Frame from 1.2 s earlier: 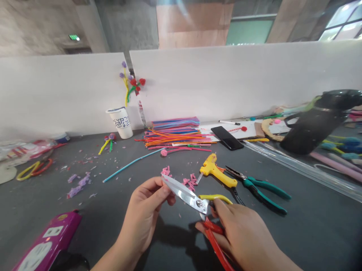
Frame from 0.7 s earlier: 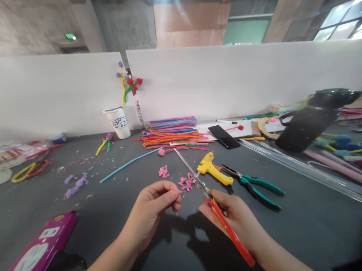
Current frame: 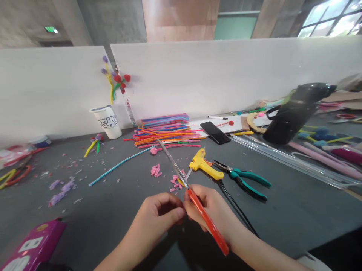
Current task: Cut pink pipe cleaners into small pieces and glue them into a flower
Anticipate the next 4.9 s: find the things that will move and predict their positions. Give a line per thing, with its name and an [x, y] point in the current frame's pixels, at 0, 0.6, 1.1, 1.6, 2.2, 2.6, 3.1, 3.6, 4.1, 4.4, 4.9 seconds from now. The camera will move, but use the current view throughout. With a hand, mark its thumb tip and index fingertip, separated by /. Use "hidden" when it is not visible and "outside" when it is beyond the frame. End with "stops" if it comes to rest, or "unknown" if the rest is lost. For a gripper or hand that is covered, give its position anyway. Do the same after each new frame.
red and yellow handled scissors: [191, 193] [191, 202] [191, 202] [190, 202] [191, 201] [203, 190] [196, 190] [194, 193] [190, 204] stops
small pink pipe cleaner piece: [168, 193] [155, 181] [152, 183] [151, 184] [151, 182] [173, 194] [185, 210] [165, 187] [154, 182] [151, 182] [150, 182]
left hand: [184, 209]/[185, 212] [158, 185]/[158, 188] [156, 187]/[155, 188] [156, 185]/[156, 188] [156, 185]/[155, 187] [174, 194]/[176, 200] [186, 208]/[189, 215] [168, 188]/[167, 192] [156, 186]/[156, 189] stops
right hand: [186, 208]/[191, 209] [185, 227]/[199, 213] [187, 217]/[199, 206] [187, 215]/[199, 208] [190, 214]/[205, 211] [191, 198]/[196, 205] [184, 205]/[189, 207] [186, 211]/[202, 206] [185, 221]/[196, 209] [183, 218]/[196, 209] [185, 217]/[199, 213]

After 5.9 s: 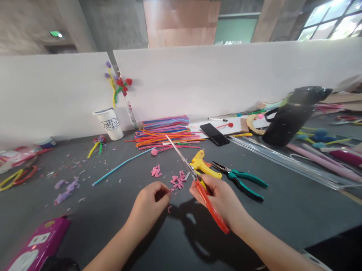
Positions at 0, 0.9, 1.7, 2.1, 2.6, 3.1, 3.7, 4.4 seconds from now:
red and yellow handled scissors: [197, 181] [203, 183] [206, 180] [206, 179] [217, 179] [209, 180] [208, 189] [210, 178]
small pink pipe cleaner piece: hidden hidden hidden hidden hidden [159, 172] [196, 211] [197, 193]
left hand: [170, 194]/[171, 198] [168, 189]/[174, 189] [185, 235]/[179, 197] outside/[243, 246] outside [159, 176]/[162, 180] [201, 208]/[196, 215] [195, 217]/[185, 236]
right hand: [191, 191]/[200, 195] [201, 195]/[214, 199] [205, 192]/[215, 197] [208, 192]/[213, 195] [218, 192]/[222, 194] [210, 189]/[222, 194] [196, 202]/[198, 204] [199, 190]/[201, 192]

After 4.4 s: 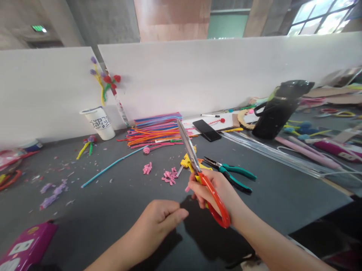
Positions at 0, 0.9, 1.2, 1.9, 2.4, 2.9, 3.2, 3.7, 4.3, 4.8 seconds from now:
red and yellow handled scissors: [200, 173] [188, 188] [185, 188] [184, 194] [177, 197] [177, 197] [177, 197] [177, 198] [178, 194] [186, 181]
small pink pipe cleaner piece: [187, 189] [183, 192] [173, 187] [145, 176] [135, 178] [133, 179] [133, 178] [132, 177] [132, 176] [171, 202]
left hand: [185, 212]/[175, 232] [184, 208]/[184, 208] [181, 208]/[183, 205] [148, 179]/[148, 183] [138, 179]/[138, 178] [137, 180]/[136, 179] [136, 180]/[136, 179] [136, 179]/[137, 178] [136, 178]/[136, 178] [172, 203]/[173, 209]
right hand: [189, 185]/[191, 188] [183, 202]/[185, 202] [182, 203]/[185, 202] [180, 203]/[190, 205] [173, 210]/[182, 201] [172, 210]/[183, 201] [171, 212]/[184, 203] [173, 212]/[184, 204] [177, 207]/[190, 203] [169, 196]/[172, 198]

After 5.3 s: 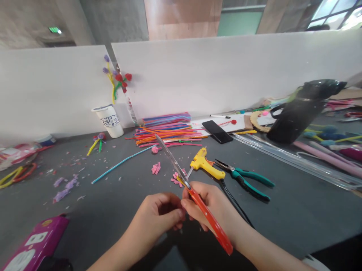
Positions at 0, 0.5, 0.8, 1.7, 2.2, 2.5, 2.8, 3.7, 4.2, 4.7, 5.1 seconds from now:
red and yellow handled scissors: [190, 190] [193, 201] [190, 202] [189, 203] [190, 202] [205, 188] [199, 186] [194, 200] [192, 204] stops
small pink pipe cleaner piece: [167, 192] [150, 178] [148, 179] [147, 179] [148, 181] [179, 201] [184, 211] [152, 179] [151, 182] stops
left hand: [185, 212]/[187, 212] [153, 182]/[152, 183] [153, 183]/[153, 182] [152, 183]/[151, 186] [152, 183]/[152, 186] [182, 204]/[183, 209] [188, 213]/[187, 219] [156, 182]/[156, 185] [156, 184]/[157, 187] [155, 184]/[156, 188] [155, 184]/[154, 188]
right hand: [181, 203]/[187, 205] [187, 220]/[199, 209] [184, 219]/[196, 210] [182, 220]/[197, 214] [185, 216]/[199, 213] [188, 198]/[191, 204] [184, 202]/[185, 205] [189, 225]/[201, 212] [186, 220]/[198, 210] [187, 220]/[199, 212] [186, 220]/[201, 213]

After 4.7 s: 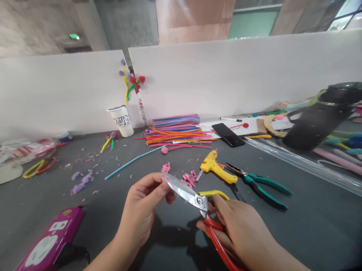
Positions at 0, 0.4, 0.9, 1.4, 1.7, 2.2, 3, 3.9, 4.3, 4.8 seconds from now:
red and yellow handled scissors: [204, 205] [204, 206] [204, 205] [204, 205] [218, 198] [208, 198] [205, 202] [203, 206] stops
small pink pipe cleaner piece: [166, 180] [165, 180] [164, 180] [164, 179] [191, 201] [198, 217] hidden [165, 180] stops
left hand: [170, 183]/[171, 187] [170, 183]/[169, 187] [170, 182]/[169, 185] [169, 182]/[169, 185] [194, 202]/[193, 207] [199, 208]/[204, 225] [197, 220]/[200, 222] [170, 183]/[170, 183] [170, 182]/[170, 186] [169, 182]/[169, 186]
right hand: [199, 221]/[211, 215] [198, 222]/[213, 216] [202, 217]/[216, 215] [203, 215]/[215, 216] [202, 205]/[208, 211] [198, 210]/[202, 215] [199, 216]/[208, 217] [197, 220]/[208, 212] [198, 221]/[210, 215] [202, 219]/[215, 218]

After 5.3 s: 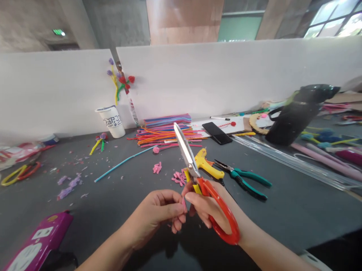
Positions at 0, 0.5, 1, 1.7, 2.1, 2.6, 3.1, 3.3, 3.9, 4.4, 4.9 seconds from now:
red and yellow handled scissors: [199, 179] [194, 180] [203, 165] [194, 177] [194, 182] [192, 191] [197, 199] [191, 200] [190, 203] [187, 201] [193, 192]
small pink pipe cleaner piece: [184, 202] [184, 199] [193, 173] hidden hidden hidden hidden hidden hidden hidden hidden
small pink pipe cleaner piece: hidden hidden hidden [157, 168] [182, 202] [184, 205] [168, 183] [160, 180] [154, 181] [150, 177] [160, 174]
left hand: [187, 206]/[185, 212] [188, 207]/[186, 218] [169, 193]/[173, 196] [159, 172]/[160, 176] [181, 207]/[179, 210] [182, 208]/[185, 210] [168, 185]/[168, 185] [164, 183]/[163, 186] [157, 186]/[158, 184] [154, 180]/[153, 182] [159, 176]/[161, 175]
right hand: [184, 193]/[185, 196] [184, 189]/[186, 193] [192, 176]/[198, 178] [188, 186]/[195, 189] [185, 195]/[190, 200] [189, 207]/[189, 207] [188, 221]/[202, 211] [186, 223]/[199, 211] [184, 228]/[197, 216] [177, 216]/[193, 212] [182, 201]/[195, 203]

